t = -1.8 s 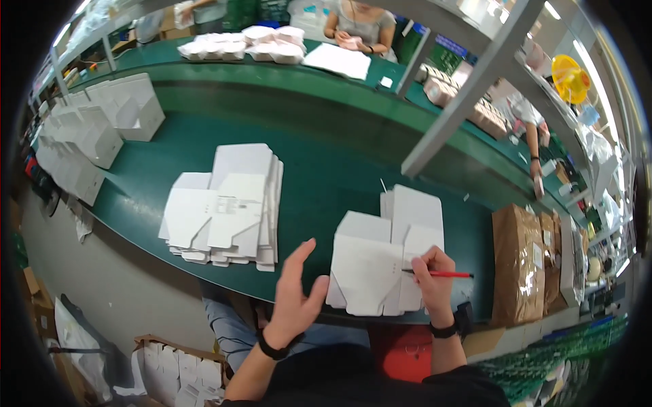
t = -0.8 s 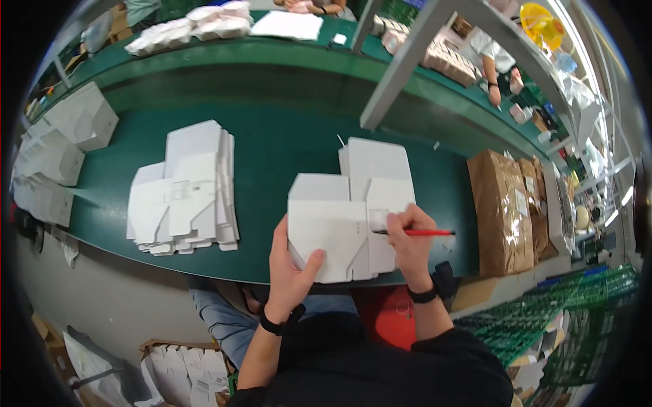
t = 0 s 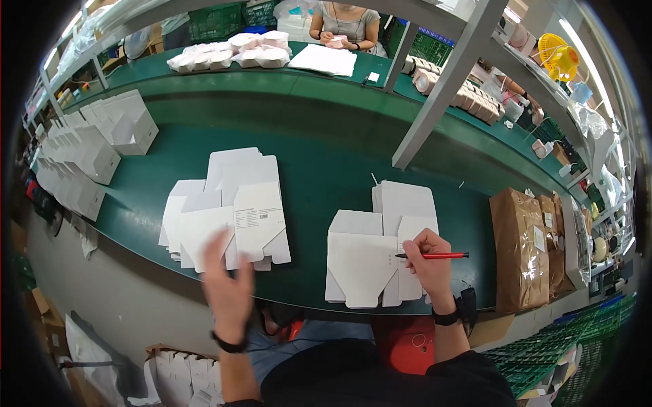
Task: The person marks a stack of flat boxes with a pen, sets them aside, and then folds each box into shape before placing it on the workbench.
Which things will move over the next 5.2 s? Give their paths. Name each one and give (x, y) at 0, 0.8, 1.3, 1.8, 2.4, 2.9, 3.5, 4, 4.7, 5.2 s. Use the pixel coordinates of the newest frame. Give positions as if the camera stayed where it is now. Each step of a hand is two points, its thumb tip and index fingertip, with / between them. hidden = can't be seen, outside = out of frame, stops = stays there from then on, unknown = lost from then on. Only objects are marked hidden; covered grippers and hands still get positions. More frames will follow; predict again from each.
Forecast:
red pen: (434, 255) (431, 265) (444, 261) (447, 257) (424, 267) (462, 266) (469, 264) (447, 269) (424, 269) (458, 263)
flat white box: (389, 246) (389, 249) (381, 248) (233, 210) (237, 210) (237, 210) hidden hidden hidden hidden
flat white box: hidden hidden hidden (388, 248) (389, 248) (384, 253) (236, 212) (221, 207) stops
left hand: (249, 260)/(227, 230) (351, 285)/(327, 248) (344, 280)/(324, 255) (196, 240)/(177, 218) (350, 285)/(326, 247) (338, 278)/(324, 261) (208, 240)/(184, 218) (290, 253)/(283, 227) (347, 297)/(319, 257) (335, 286)/(306, 257)
right hand: (405, 245)/(413, 252) (403, 253)/(418, 267) (423, 246)/(433, 263) (421, 239)/(431, 257) (398, 255)/(414, 268) (445, 246)/(454, 265) (453, 244)/(463, 263) (421, 252)/(433, 268) (398, 256)/(413, 270) (442, 245)/(448, 263)

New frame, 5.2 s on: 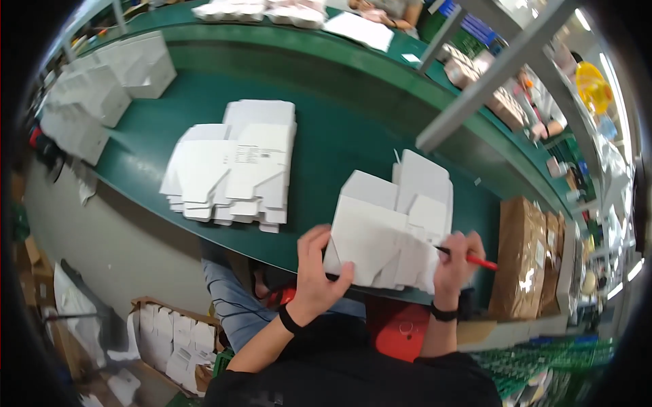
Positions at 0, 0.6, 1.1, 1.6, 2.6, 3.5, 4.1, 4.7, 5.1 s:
red pen: (469, 257) (445, 246) (435, 255) (476, 276) (458, 263) (440, 260) (439, 258) (440, 251) (442, 244)
flat white box: (399, 229) (249, 158) (249, 158) (249, 158) hidden hidden hidden hidden hidden
flat white box: hidden (403, 228) (406, 229) (398, 238) (228, 153) (222, 152) stops
left hand: (344, 259)/(320, 224) (283, 234)/(271, 196) (361, 255)/(344, 217) (347, 256)/(333, 227) (293, 203)/(290, 179) (358, 272)/(340, 227) (357, 271)/(340, 225) (359, 266)/(344, 223) (363, 260)/(347, 217)
right hand: (457, 236)/(458, 255) (422, 228)/(431, 247) (414, 238)/(422, 254) (464, 249)/(467, 269) (439, 240)/(445, 260) (419, 242)/(424, 253) (418, 241)/(423, 252) (420, 232)/(425, 245) (423, 224)/(427, 239)

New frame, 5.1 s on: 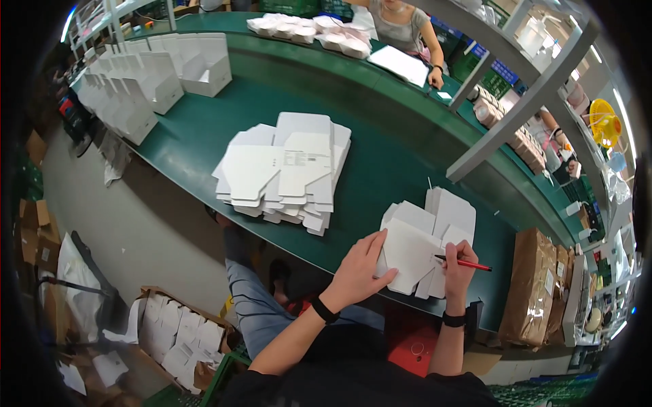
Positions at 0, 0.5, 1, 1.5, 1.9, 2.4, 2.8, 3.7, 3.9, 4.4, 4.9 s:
red pen: (464, 263) (465, 255) (465, 257) (460, 262) (453, 276) (490, 281) (468, 266) (473, 271) (510, 284) (456, 268) (458, 271)
flat white box: (434, 246) (434, 246) (434, 246) (431, 246) (434, 247) (425, 244) (316, 170) (316, 170) (316, 170) hidden hidden
flat white box: hidden hidden hidden hidden hidden hidden (431, 247) (438, 240) (450, 238) (379, 159) (379, 159)
left hand: (395, 270)/(385, 231) (396, 267)/(383, 229) (397, 268)/(384, 231) (389, 267)/(379, 235) (387, 271)/(378, 238) (376, 258)/(365, 246) (236, 179)/(224, 155) (388, 265)/(377, 229) (385, 259)/(378, 226) (312, 196)/(318, 165) (361, 242)/(361, 214)
right hand: (449, 244)/(451, 258) (452, 237)/(453, 253) (452, 238)/(453, 254) (439, 247)/(448, 261) (436, 259)/(445, 273) (484, 259)/(484, 277) (452, 248)/(457, 265) (459, 254)/(465, 270) (503, 257)/(503, 276) (436, 252)/(444, 267) (438, 253)/(445, 269)

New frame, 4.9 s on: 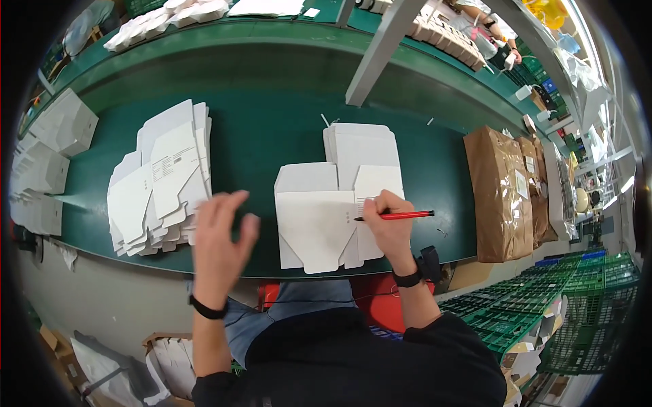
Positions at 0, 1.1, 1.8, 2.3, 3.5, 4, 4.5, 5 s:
red pen: (396, 216) (392, 212) (459, 222) (387, 212) (434, 232) (413, 219) (392, 214) (396, 224)
flat white box: hidden (345, 197) (345, 206) (177, 175) hidden hidden hidden hidden
flat white box: hidden hidden hidden (337, 201) (174, 167) (153, 176) (146, 175) (146, 175)
left hand: (259, 231)/(246, 199) (317, 248)/(278, 209) (290, 243)/(262, 219) (169, 234)/(149, 211) (139, 217)/(120, 199) (237, 218)/(231, 200) (309, 252)/(279, 217) (311, 255)/(272, 222)
right hand: (362, 203)/(378, 219) (362, 201)/(380, 215) (444, 192)/(449, 217) (356, 199)/(374, 214) (410, 207)/(420, 226) (382, 204)/(397, 221) (357, 201)/(376, 216) (365, 205)/(380, 223)

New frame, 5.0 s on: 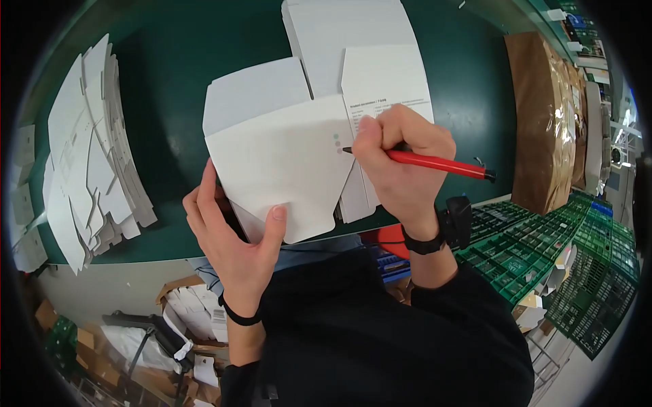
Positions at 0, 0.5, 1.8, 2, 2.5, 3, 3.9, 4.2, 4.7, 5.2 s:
red pen: (423, 161) (433, 142) (411, 148) (405, 151) (520, 214) (446, 140) (413, 150) (414, 151) (475, 158) (449, 146)
flat white box: (326, 120) (325, 111) (84, 147) (84, 147) (84, 147) hidden hidden hidden hidden hidden
flat white box: hidden hidden (329, 119) (329, 119) (381, 155) (87, 146) (63, 160) (63, 160) (63, 160) hidden
flat white box: hidden hidden hidden hidden hidden (327, 113) (330, 111) (336, 113) (336, 118) (73, 149)
left hand: (283, 210)/(216, 168) (273, 197)/(226, 182) (267, 191)/(212, 150) (269, 192)/(214, 151) (242, 220)/(184, 172) (139, 166)/(107, 128) (275, 194)/(219, 152) (279, 200)/(222, 155) (265, 189)/(209, 153) (50, 249)/(28, 242)
right hand: (367, 124)/(395, 156) (381, 110)/(407, 144) (356, 123)/(387, 147) (351, 126)/(383, 149) (494, 166)/(499, 195) (391, 104)/(416, 137) (361, 119)/(389, 148) (366, 122)/(393, 152) (450, 111)/(456, 150) (403, 104)/(424, 142)

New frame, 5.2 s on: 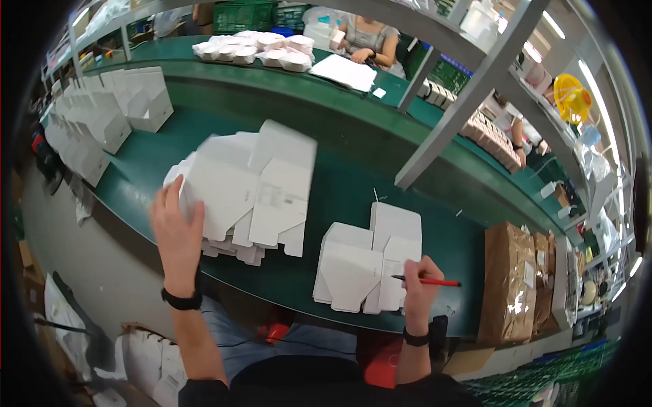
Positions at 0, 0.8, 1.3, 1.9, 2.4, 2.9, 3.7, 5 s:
red pen: (428, 281) (404, 280) (432, 286) (427, 276) (415, 275) (410, 281) (413, 279) (415, 276)
flat white box: (377, 260) (377, 260) (390, 259) (249, 186) (222, 173) (223, 175) (223, 175) hidden
flat white box: hidden hidden hidden (375, 259) (375, 259) (375, 259) (374, 257) (229, 187)
left hand: (195, 205)/(181, 178) (336, 291)/(316, 253) (352, 292)/(333, 254) (289, 239)/(293, 204) (275, 240)/(269, 221) (335, 291)/(322, 255) (329, 285)/(315, 253) (341, 289)/(319, 246)
right hand: (410, 260)/(416, 279) (382, 265)/(393, 280) (420, 265)/(425, 284) (409, 259)/(416, 275) (395, 258)/(401, 273) (387, 264)/(394, 279) (393, 262)/(401, 279) (394, 260)/(402, 277)

